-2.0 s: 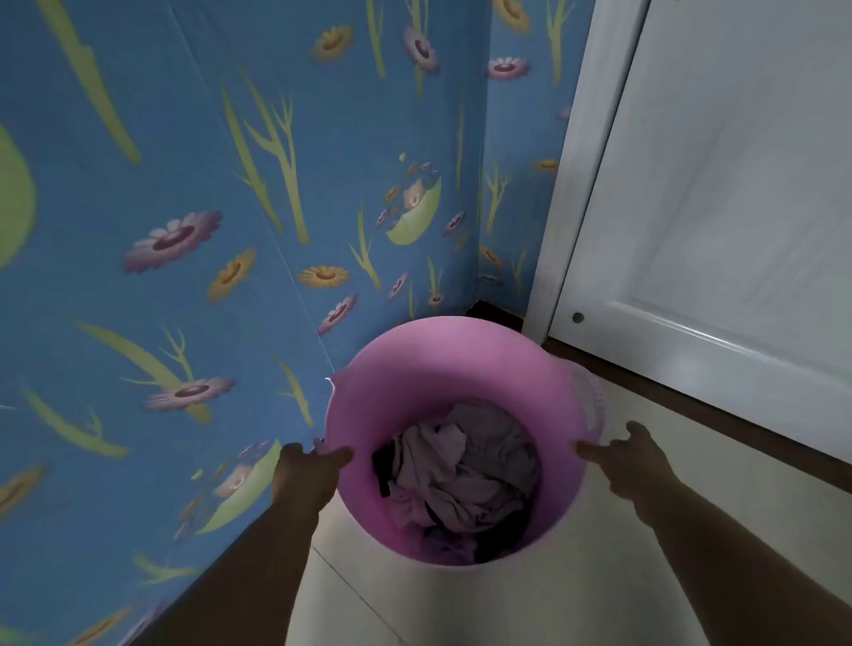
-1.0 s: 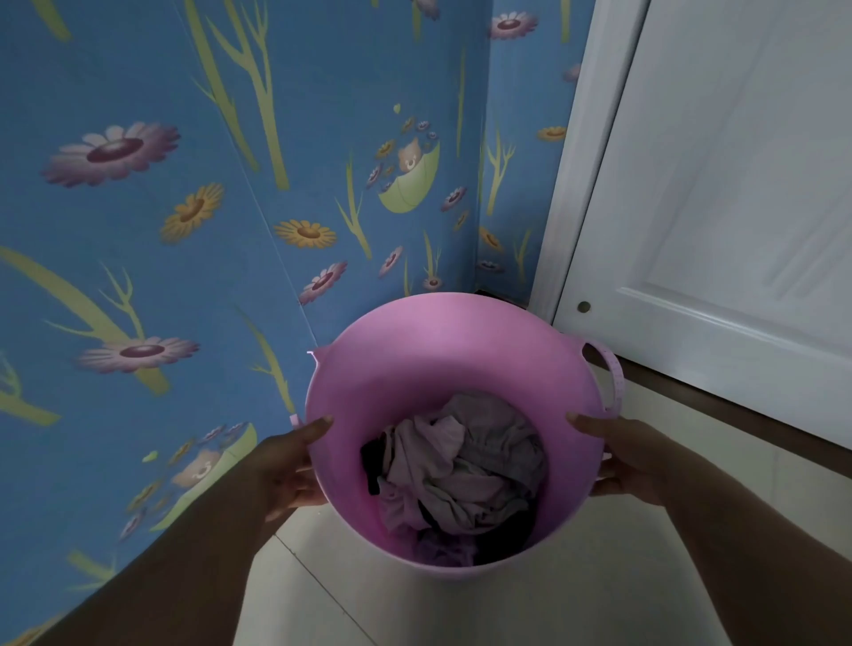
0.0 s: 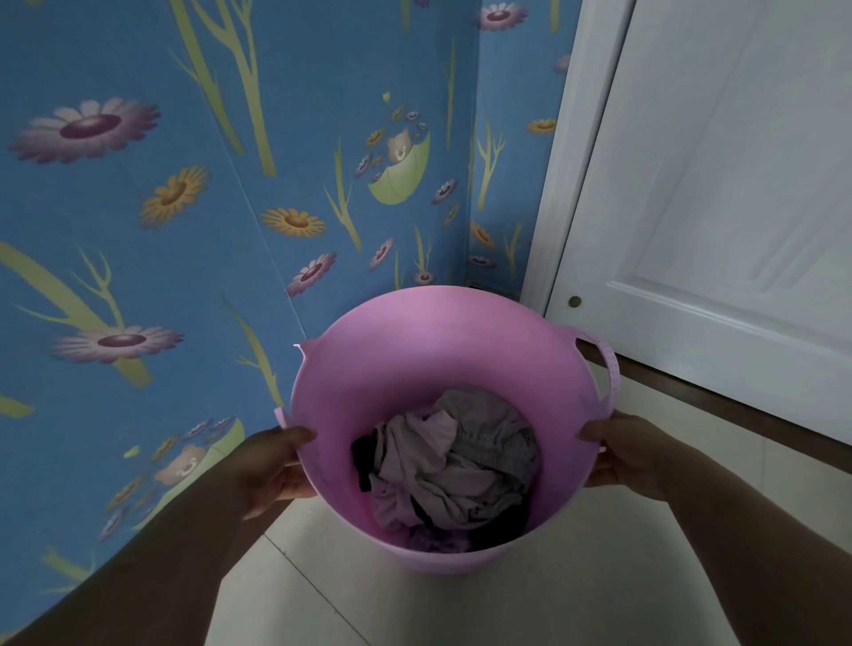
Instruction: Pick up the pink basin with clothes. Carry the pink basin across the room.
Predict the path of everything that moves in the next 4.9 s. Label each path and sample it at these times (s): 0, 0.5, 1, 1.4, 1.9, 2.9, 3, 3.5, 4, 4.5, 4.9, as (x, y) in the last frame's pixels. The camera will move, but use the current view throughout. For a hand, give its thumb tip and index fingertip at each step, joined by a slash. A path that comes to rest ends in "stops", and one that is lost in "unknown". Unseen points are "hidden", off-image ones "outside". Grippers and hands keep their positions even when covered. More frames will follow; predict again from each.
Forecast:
pink plastic basin with clothes: (445, 426) (449, 428) (451, 433) (454, 423) (459, 419) (466, 395) (469, 387) (489, 313) (528, 72) outside hidden
left hand: (316, 436)/(320, 440) (312, 449)/(319, 442) (314, 453)/(319, 444) (314, 443)/(320, 435) (316, 433)/(325, 427) (295, 407)/(305, 398) (285, 397)/(297, 388) (221, 306)/(248, 301) outside unknown
right hand: (577, 441)/(570, 423) (585, 450)/(575, 429) (594, 459)/(579, 435) (601, 449)/(587, 426) (608, 439)/(591, 416) (659, 410)/(631, 381) (675, 400)/(641, 370) (827, 283)/(753, 256) unknown

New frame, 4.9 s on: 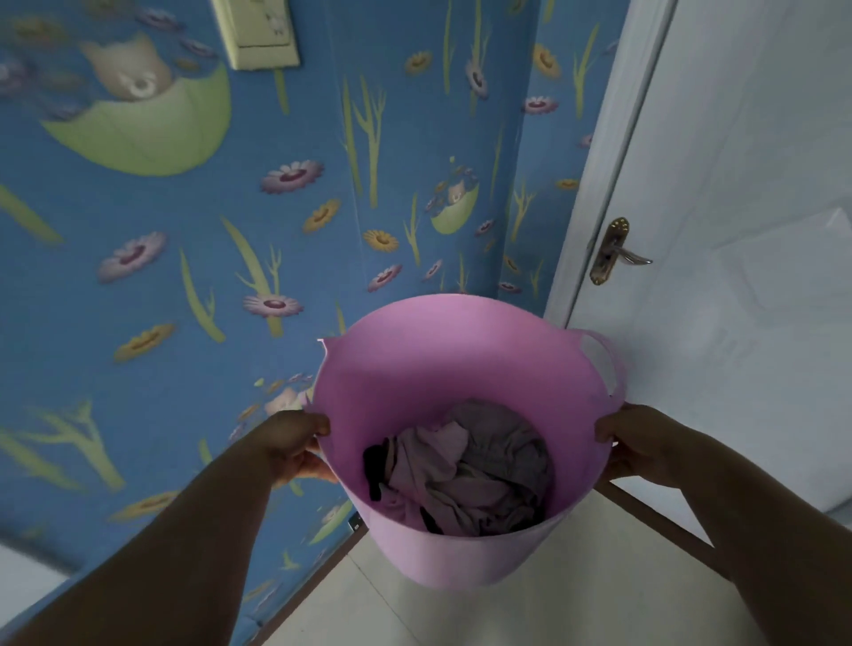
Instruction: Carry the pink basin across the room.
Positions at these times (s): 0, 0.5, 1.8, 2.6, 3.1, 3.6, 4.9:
pink plastic basin with clothes: (461, 432) (387, 495) hidden hidden hidden hidden hidden
left hand: (325, 439)/(335, 434) (219, 582)/(227, 576) unknown
right hand: (600, 446)/(579, 426) (525, 454)/(497, 440) outside unknown

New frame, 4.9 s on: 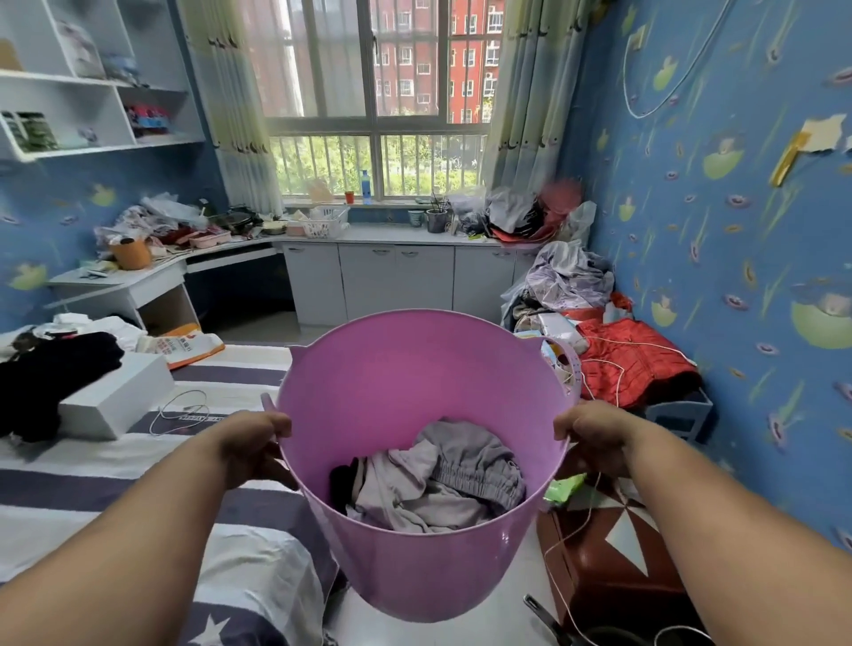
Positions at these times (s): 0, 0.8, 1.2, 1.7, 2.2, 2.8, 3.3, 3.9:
pink plastic basin with clothes: (423, 453) (410, 367) (386, 332) (386, 310) (409, 282) (406, 267) (394, 246) (396, 235)
left hand: (284, 444)/(293, 450) (305, 356)/(309, 364) (295, 318)/(302, 327) (307, 298)/(310, 303) (338, 274)/(342, 281) (343, 260)/(344, 269) (338, 238)/(337, 245) (343, 227)/(342, 234)
right hand: (562, 447)/(547, 439) (513, 360)/(505, 358) (477, 329)/(471, 328) (467, 307)/(464, 308) (478, 275)/(475, 277) (467, 258)/(464, 261) (449, 239)/(445, 240) (445, 226)/(442, 229)

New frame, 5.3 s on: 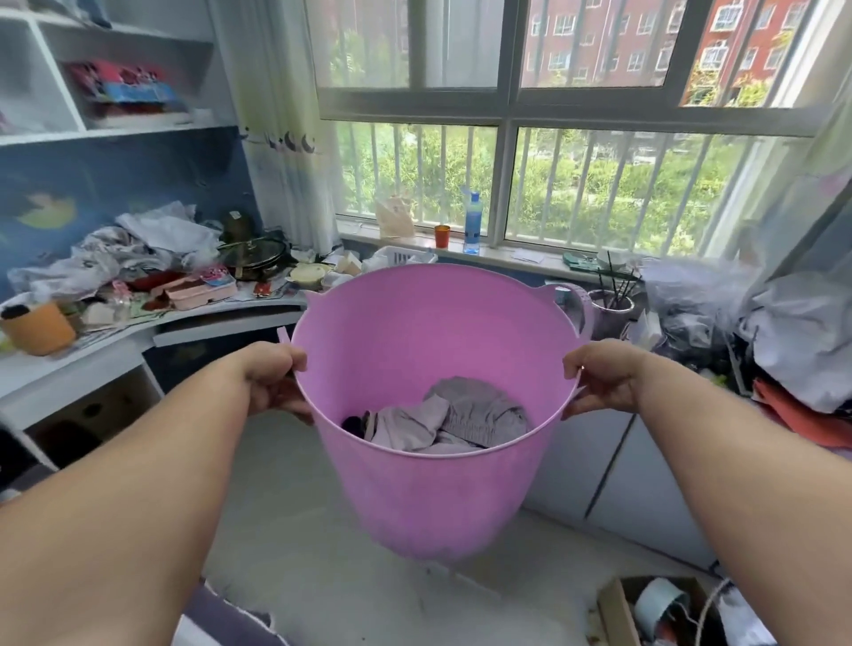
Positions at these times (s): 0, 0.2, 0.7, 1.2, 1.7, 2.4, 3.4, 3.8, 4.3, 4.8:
pink plastic basin with clothes: (435, 398) (420, 384) (414, 354) (381, 353) (328, 342) (282, 323) (268, 291) (249, 294) (215, 294) (201, 296)
left hand: (299, 378)/(307, 381) (289, 373)/(295, 378) (287, 372)/(282, 373) (260, 383)/(262, 385) (207, 369)/(211, 369) (164, 348)/(167, 349) (172, 313)/(170, 316) (152, 312)/(152, 312) (114, 307)/(118, 307) (101, 309)/(103, 310)
right hand: (577, 385)/(560, 378) (546, 360)/(530, 357) (510, 311)/(495, 310) (465, 306)/(449, 304) (410, 293)/(398, 290) (363, 281)/(355, 277) (336, 254)/(329, 255) (318, 258)/(313, 258) (290, 262)/(288, 263) (277, 264)/(277, 266)

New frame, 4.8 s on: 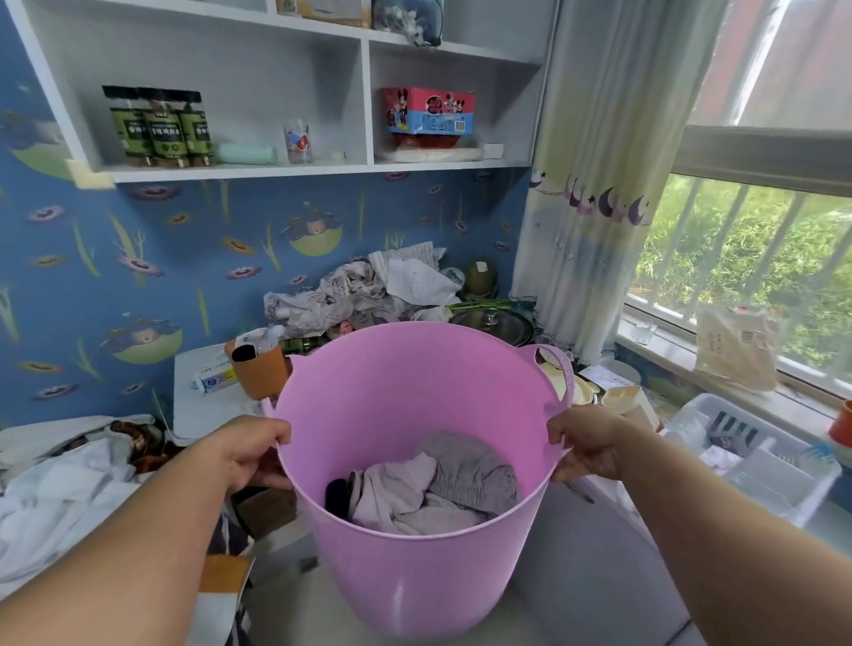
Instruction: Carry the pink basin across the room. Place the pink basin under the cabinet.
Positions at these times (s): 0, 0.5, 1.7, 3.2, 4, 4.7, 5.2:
pink plastic basin with clothes: (418, 468) (424, 457) (427, 461) (395, 513) (409, 523) (417, 508) (417, 512)
left hand: (285, 450)/(291, 441) (302, 444)/(309, 438) (324, 478)/(331, 473) (304, 538)/(308, 534) (332, 546)/(335, 541) (349, 521)/(352, 517) (353, 520)/(356, 516)
right hand: (556, 451)/(548, 437) (543, 446)/(534, 431) (521, 461)/(507, 449) (477, 527)/(469, 507) (481, 539)/(472, 523) (479, 518)/(472, 510) (476, 514)/(469, 504)

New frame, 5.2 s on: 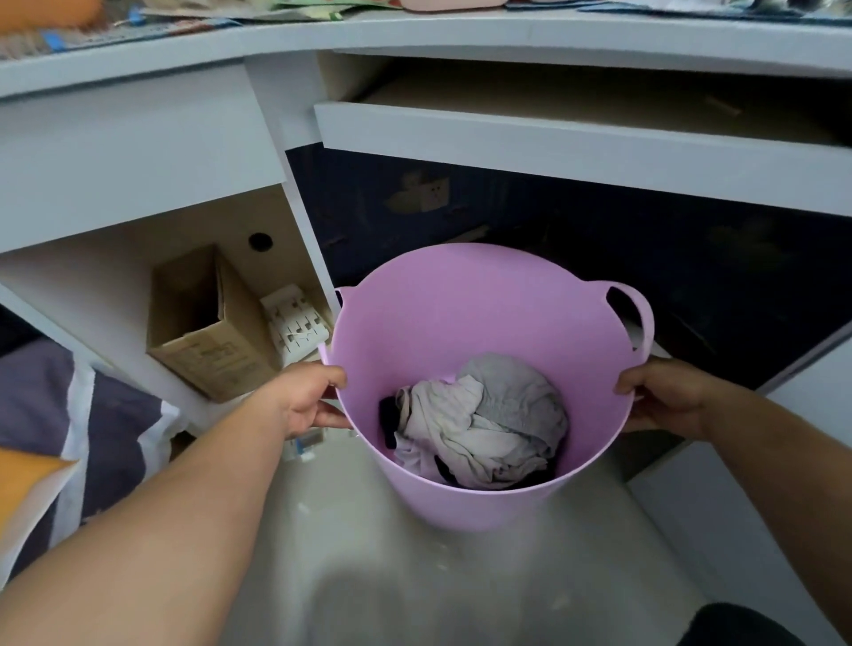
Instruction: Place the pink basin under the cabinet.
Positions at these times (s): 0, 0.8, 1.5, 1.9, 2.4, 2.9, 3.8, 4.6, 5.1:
pink plastic basin with clothes: (479, 381) (478, 391) (480, 392) (478, 391) (480, 391) (480, 391) (471, 375) (477, 348) (480, 327)
left hand: (344, 390)/(354, 383) (353, 402)/(363, 395) (359, 412)/(366, 400) (360, 412)/(363, 401) (368, 415)/(372, 403) (381, 431)/(383, 408) (377, 406)/(380, 382) (391, 387)/(393, 364) (396, 370)/(400, 347)
right hand: (619, 393)/(599, 372) (606, 402)/(592, 383) (600, 406)/(589, 389) (598, 407)/(588, 388) (595, 408)/(587, 388) (592, 420)/(583, 401) (585, 432)/(582, 394) (577, 395)/(569, 358) (571, 361)/(562, 325)

